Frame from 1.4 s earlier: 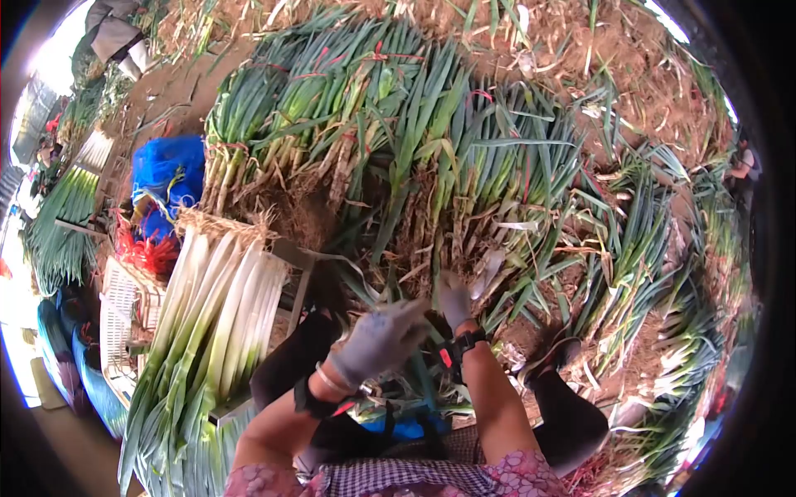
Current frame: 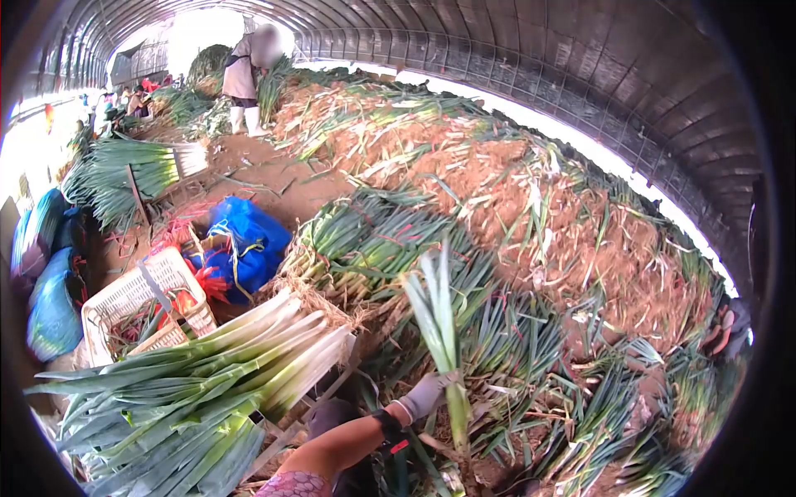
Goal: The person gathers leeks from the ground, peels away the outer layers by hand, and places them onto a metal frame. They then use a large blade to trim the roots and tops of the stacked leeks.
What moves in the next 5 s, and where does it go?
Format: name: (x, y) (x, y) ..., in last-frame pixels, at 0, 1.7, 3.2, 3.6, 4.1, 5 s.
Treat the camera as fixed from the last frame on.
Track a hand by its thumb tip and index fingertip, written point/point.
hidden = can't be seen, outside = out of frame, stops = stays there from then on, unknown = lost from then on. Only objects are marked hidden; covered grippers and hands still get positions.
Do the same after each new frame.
long leek with green leaves: (450, 373) (427, 359) (426, 339) (408, 324) (429, 337) (426, 327)
left hand: (456, 374)/(463, 375) (437, 359)/(436, 347) (430, 340)/(433, 336) (420, 335)/(417, 332) (436, 355)/(433, 351) (441, 352)/(438, 353)
right hand: (454, 456)/(452, 449) (433, 460)/(439, 460) (418, 443)/(423, 433) (442, 450)/(452, 441) (431, 407)/(437, 402) (429, 413)/(435, 414)

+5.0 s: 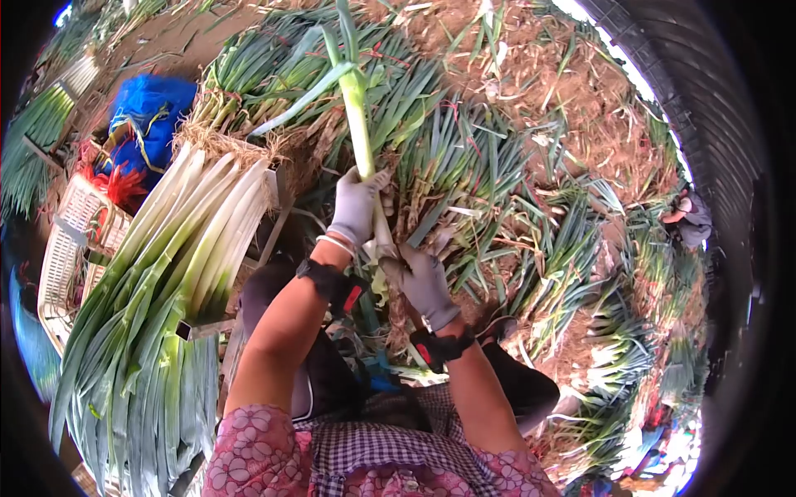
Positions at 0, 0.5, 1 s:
long leek with green leaves: (361, 139) (338, 163) (333, 170)
left hand: (387, 172)/(383, 174) (359, 171)/(356, 173) (355, 167)/(357, 172)
right hand: (385, 263)/(394, 261) (459, 392)/(456, 391) (421, 285)/(408, 284)

